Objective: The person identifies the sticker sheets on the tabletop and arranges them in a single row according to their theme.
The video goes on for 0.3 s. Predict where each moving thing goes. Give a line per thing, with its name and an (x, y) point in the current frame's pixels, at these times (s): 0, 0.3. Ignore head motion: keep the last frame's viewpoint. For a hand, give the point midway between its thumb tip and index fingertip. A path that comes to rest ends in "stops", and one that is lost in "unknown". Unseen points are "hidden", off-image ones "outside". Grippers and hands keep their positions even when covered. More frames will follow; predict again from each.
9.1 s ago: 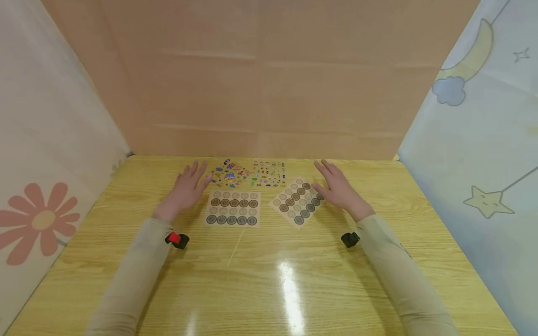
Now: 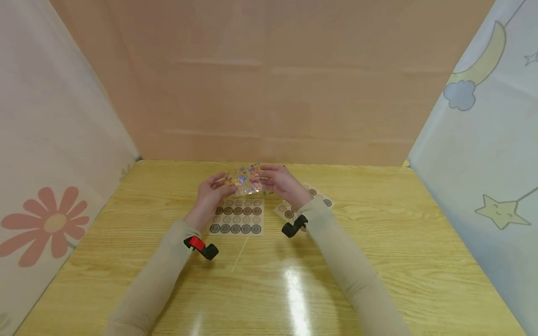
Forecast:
clear sticker sheet with colorful cartoon characters: (243, 179) (243, 190)

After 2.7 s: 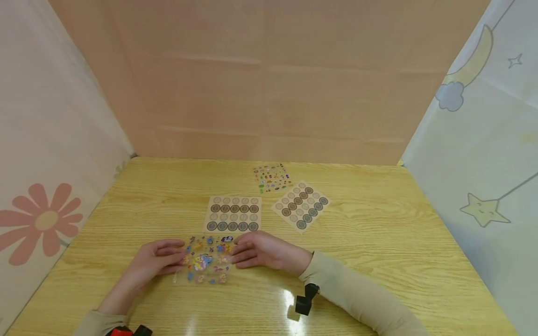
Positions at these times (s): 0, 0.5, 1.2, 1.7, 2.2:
clear sticker sheet with colorful cartoon characters: (206, 259) (198, 261) (194, 262) stops
left hand: (185, 252) (173, 252) (169, 251) (167, 251) (179, 243)
right hand: (237, 246) (230, 250) (227, 250) (227, 249) (234, 232)

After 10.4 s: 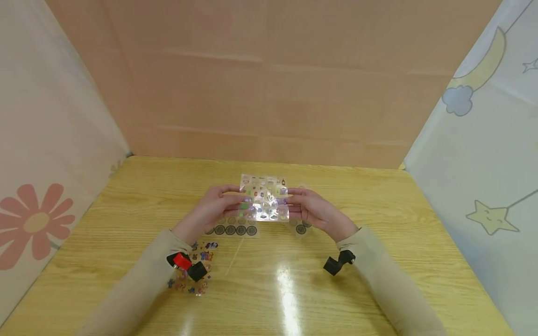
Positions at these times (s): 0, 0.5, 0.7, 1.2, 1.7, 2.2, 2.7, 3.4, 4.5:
clear sticker sheet with small colorful icons: (264, 198) (260, 221) (258, 228) (250, 249) (247, 263) (248, 265) (248, 267) (247, 267) (244, 269)
left hand: (247, 194) (241, 217) (239, 224) (231, 242) (228, 250) (228, 250) (225, 256) (221, 254) (214, 256)
right hand: (290, 196) (286, 221) (283, 228) (278, 244) (277, 254) (278, 256) stops

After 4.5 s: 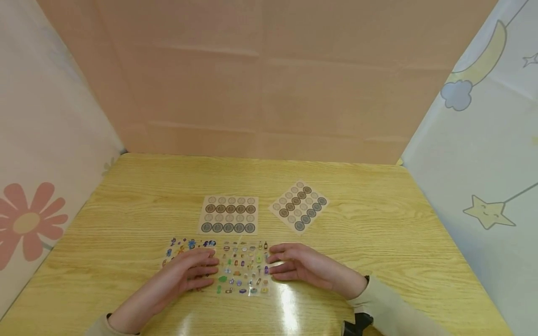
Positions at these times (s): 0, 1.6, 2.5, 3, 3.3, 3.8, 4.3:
sheet of round brown and gray stickers: (299, 206) (299, 206) (299, 206) (301, 201) (301, 198) stops
right hand: (277, 257) (293, 233) (287, 210) (290, 211) (290, 206) (288, 202) (278, 205)

